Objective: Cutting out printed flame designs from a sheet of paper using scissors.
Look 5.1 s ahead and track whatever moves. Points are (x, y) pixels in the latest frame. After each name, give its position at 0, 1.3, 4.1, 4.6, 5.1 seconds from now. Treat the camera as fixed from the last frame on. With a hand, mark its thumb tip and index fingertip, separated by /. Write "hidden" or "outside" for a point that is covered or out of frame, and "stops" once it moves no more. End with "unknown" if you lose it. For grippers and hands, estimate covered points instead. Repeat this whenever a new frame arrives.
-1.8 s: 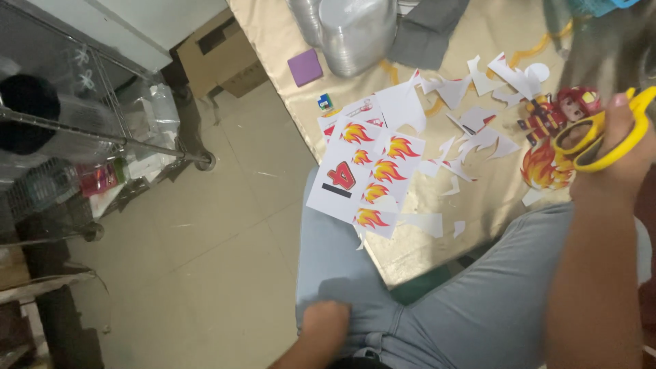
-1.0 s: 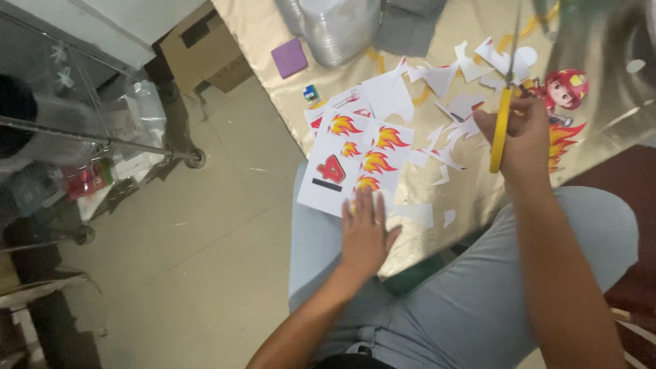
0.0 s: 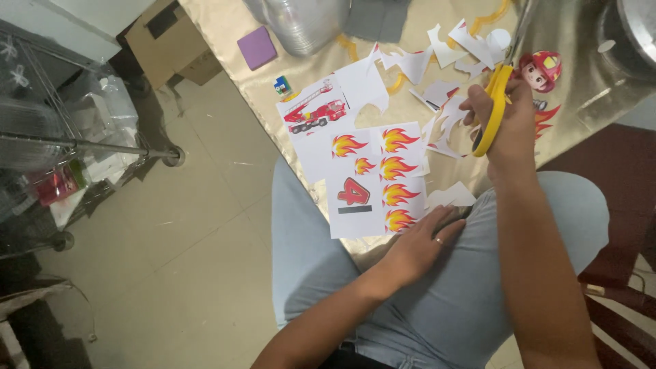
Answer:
yellow-handled scissors: (502, 82) (391, 124) (573, 265) (529, 154) (399, 114)
printed sheet with flames and number 4: (376, 181) (367, 183) (278, 145) (407, 61) (253, 56)
white paper scrap: (451, 197) (420, 225) (420, 225) (420, 225) hidden
left hand: (444, 242)/(462, 221) (336, 219)/(319, 203) (170, 233)/(121, 180) unknown
right hand: (475, 89)/(491, 85) (389, 150)/(414, 123) (449, 278)/(511, 216) (422, 136)/(458, 102) (300, 154)/(308, 102)

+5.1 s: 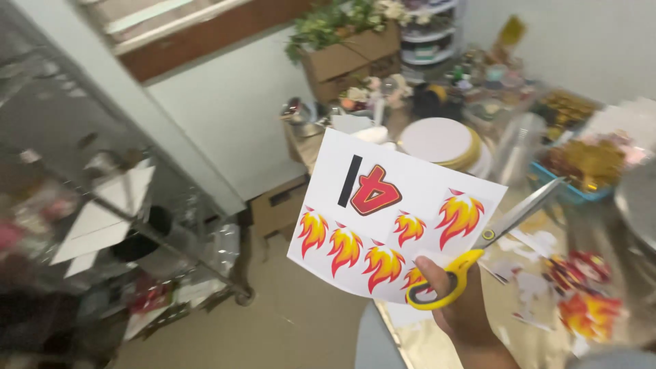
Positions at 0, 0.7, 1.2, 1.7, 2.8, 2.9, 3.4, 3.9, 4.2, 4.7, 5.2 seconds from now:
yellow-handled scissors: (477, 249) (500, 286) (479, 266) (529, 252) (452, 326) (445, 323) (454, 323) (464, 329) (467, 327) (468, 330) (473, 334)
printed sheet with flames and number 4: (395, 218) (371, 218) (381, 311) (417, 223) (317, 220) (311, 222) (305, 221) (291, 209) (294, 208) stops
left hand: (243, 359)/(234, 342) (319, 282)/(253, 274) (380, 275)/(408, 249) (421, 352)/(414, 328) (355, 305)/(313, 278) (353, 307)/(310, 279) (353, 312)/(307, 286) (334, 304)/(294, 274) (334, 307)/(298, 273) stops
right hand: (422, 263)/(428, 239) (445, 295)/(449, 274) (446, 299)/(450, 251) (458, 259)/(464, 228) outside/(439, 303) outside/(434, 310) outside/(432, 319) outside/(465, 320) outside/(468, 310) outside/(477, 338) outside/(489, 349)

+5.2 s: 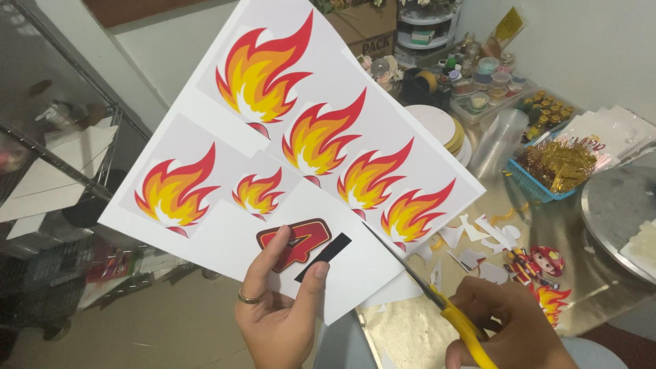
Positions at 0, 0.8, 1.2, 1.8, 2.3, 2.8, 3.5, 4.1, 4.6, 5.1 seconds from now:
yellow-handled scissors: (446, 305) (557, 308) (550, 300) (542, 299) (540, 300) (531, 308) (517, 294) (502, 294) (488, 284) (518, 264)
printed sheet with flames and number 4: (290, 166) (369, 158) (410, 171) (416, 174) (417, 177) (434, 194) (437, 207) (431, 215) (409, 214) (387, 245)
left hand: (324, 268)/(285, 231) (310, 235)/(289, 190) (325, 233)/(323, 176) (331, 235)/(331, 179) (335, 235)/(335, 180) (350, 244)/(353, 192) (384, 230)/(388, 194) (387, 233)/(391, 202) (387, 240)/(385, 217) (425, 297)/(422, 270)
right hand: (448, 354)/(459, 320) outside/(560, 301) outside/(557, 299) outside/(543, 303) outside/(545, 304) outside/(536, 309) (545, 331)/(529, 300) (525, 320)/(520, 309) (493, 310)/(504, 297) (508, 278)/(512, 278)

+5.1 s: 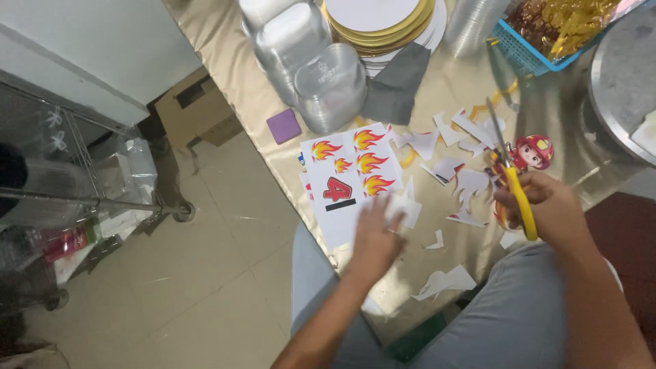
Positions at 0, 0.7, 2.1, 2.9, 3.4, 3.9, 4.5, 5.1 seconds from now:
yellow-handled scissors: (511, 179) (513, 185) (407, 235) (401, 237) (400, 248) (409, 226) (447, 218) (487, 208)
small paper piece with one flame: (402, 211) (418, 251) (395, 294) (394, 330) (402, 334) (402, 336) (425, 248) (449, 280)
left hand: (401, 236)/(395, 206) (428, 287)/(423, 244) (403, 325)/(397, 292) (388, 332)/(390, 328) (391, 317)/(400, 302) (395, 336)/(405, 326) (395, 248)/(398, 237) (411, 253)/(409, 239)
right hand: (498, 200)/(503, 196) (497, 197)/(508, 194) (399, 258)/(430, 228) (397, 255)/(422, 228) (397, 277)/(409, 238) (405, 249)/(426, 223) (439, 234)/(428, 214) (468, 226)/(456, 211)

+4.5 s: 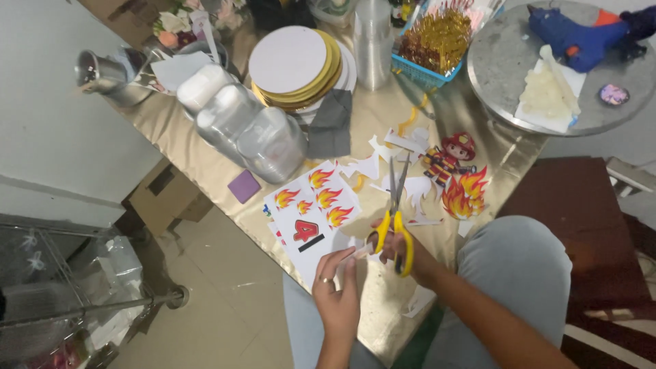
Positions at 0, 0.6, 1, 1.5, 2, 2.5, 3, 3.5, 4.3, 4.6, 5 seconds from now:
yellow-handled scissors: (395, 223) (420, 205) (404, 227) (420, 266) (383, 356) (335, 358) (353, 367) outside (330, 365) (333, 368) outside
small paper piece with one flame: (359, 252) (366, 263) (343, 252) (308, 291) (249, 362) (228, 361) outside outside outside outside outside
left hand: (350, 262)/(349, 252) (352, 260)/(349, 249) (332, 250)/(329, 246) (293, 300)/(237, 304) outside/(210, 364) outside/(212, 357) outside outside outside outside outside
right hand: (390, 240)/(380, 226) (409, 225)/(400, 215) (396, 243)/(389, 233) (421, 290)/(391, 277) outside/(360, 348) outside/(320, 353) outside/(333, 352) outside outside/(319, 364) outside/(314, 343) outside/(304, 363)

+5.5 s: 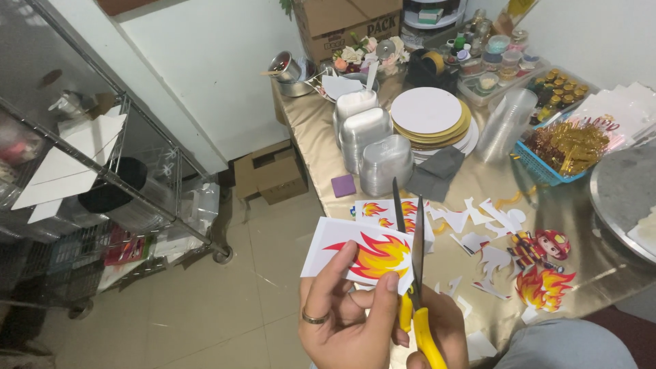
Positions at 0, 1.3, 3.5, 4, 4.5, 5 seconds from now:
yellow-handled scissors: (415, 300) (422, 295) hidden outside (496, 366) (364, 311)
small paper piece with one flame: (359, 254) (361, 256) hidden (552, 347) (476, 293) (313, 261)
right hand: (421, 362)/(390, 295) (434, 364)/(406, 296) unknown

